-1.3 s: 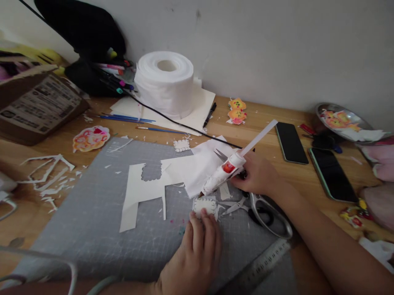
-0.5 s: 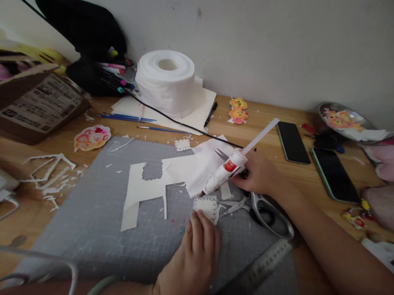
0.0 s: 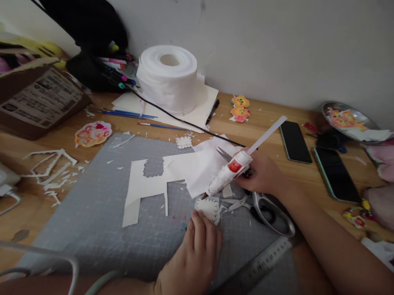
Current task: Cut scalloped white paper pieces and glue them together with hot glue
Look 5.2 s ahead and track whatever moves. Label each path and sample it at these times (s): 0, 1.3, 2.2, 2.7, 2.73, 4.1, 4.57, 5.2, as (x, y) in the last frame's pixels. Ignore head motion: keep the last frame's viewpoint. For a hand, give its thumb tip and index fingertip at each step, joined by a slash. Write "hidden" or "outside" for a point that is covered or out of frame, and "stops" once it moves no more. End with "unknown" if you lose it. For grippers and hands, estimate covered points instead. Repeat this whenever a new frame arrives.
white hot glue gun: (230, 171) (227, 178) (227, 181) (229, 183) (229, 183) (233, 175) (214, 128) (217, 124)
large silver scissors: (263, 206) (263, 206) (263, 206) (263, 206) (263, 206) (263, 206) (263, 206) (257, 197)
right hand: (235, 174)/(234, 166) (231, 176)/(228, 171) (234, 175)/(231, 171) (236, 175)/(233, 172) (236, 175)/(234, 172) (246, 169)/(239, 164) (218, 142)/(224, 135) (231, 160)/(238, 153)

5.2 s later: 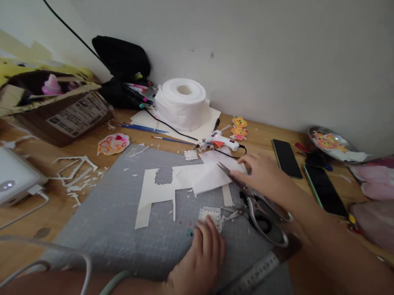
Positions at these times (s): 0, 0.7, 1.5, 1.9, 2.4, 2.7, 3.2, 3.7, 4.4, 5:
scalloped white paper piece with drawn border: (211, 217) (211, 218) (212, 226) (214, 228) (215, 228) (215, 229) (216, 228) (215, 229) (214, 230) (212, 228)
large silver scissors: (254, 202) (294, 188) (275, 182) stops
black pen: hidden (276, 165) (276, 165) (276, 165) (276, 165) (274, 165) (272, 166) (288, 149) (262, 179) (231, 215)
left hand: (216, 248)/(215, 228) (216, 246)/(215, 226) (218, 259)/(216, 237) (218, 257)/(218, 239) (218, 258)/(218, 238) (221, 258)/(218, 238) (223, 257)/(218, 240) (222, 258)/(218, 238) (217, 267)/(216, 242) (215, 268)/(218, 240)
right hand: (231, 172)/(237, 166) (248, 182)/(245, 172) (233, 202)/(226, 203) (265, 191)/(261, 188) (258, 193)/(252, 191) (278, 170)/(271, 166) (273, 167)/(266, 168) (279, 149)/(273, 143) unknown

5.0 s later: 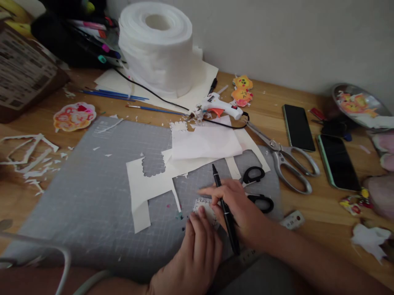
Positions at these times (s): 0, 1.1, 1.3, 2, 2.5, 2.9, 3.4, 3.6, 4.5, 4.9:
right hand: (216, 207)/(203, 196) (213, 210)/(206, 200) (212, 210)/(207, 203) (214, 211)/(206, 205) (220, 208)/(210, 206) (218, 206)/(210, 203) (217, 206)/(210, 202) (219, 207)/(212, 205) (217, 209)/(208, 205) (218, 206)/(212, 203)

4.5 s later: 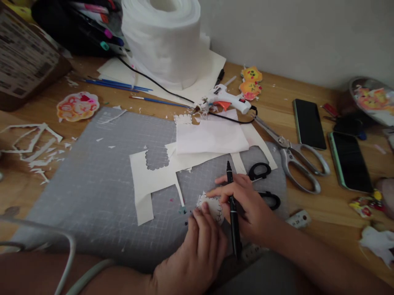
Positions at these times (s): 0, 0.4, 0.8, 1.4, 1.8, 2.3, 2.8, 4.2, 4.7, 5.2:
black pen: (233, 209) (235, 205) (228, 213) (243, 202) (239, 209) (238, 207) (243, 213) (238, 209) (244, 230) (243, 225)
right hand: (222, 205)/(213, 201) (223, 202)/(216, 199) (221, 211)/(209, 207) (234, 197)/(221, 191) (229, 204)/(221, 203) (228, 203)/(218, 201) (232, 209)/(222, 208) (229, 202)/(220, 201) (232, 218)/(222, 216) (233, 213)/(224, 211)

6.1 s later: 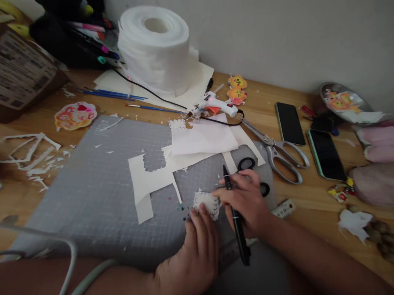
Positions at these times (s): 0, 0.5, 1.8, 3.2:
black pen: (236, 215) (230, 216) (228, 181) (221, 180)
left hand: (212, 248)/(212, 218) (211, 246)/(213, 219) (213, 234)/(216, 215) unknown
right hand: (228, 204)/(218, 199) (216, 217)/(206, 210) (239, 182)/(218, 179) (274, 134)/(275, 132)

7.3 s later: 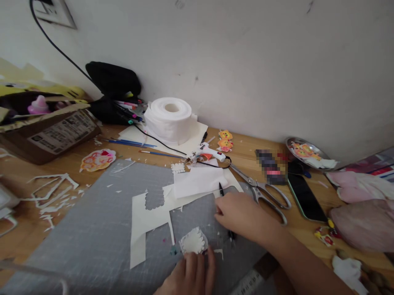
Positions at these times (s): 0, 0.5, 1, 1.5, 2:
white hot glue gun: (207, 152) (207, 152) (207, 152) (203, 152) (261, 123)
black pen: (226, 210) (221, 193) stops
right hand: (221, 213)/(222, 215) (199, 235)/(213, 232) (198, 225)/(214, 223) (211, 159)/(214, 155) (247, 140)/(254, 130)

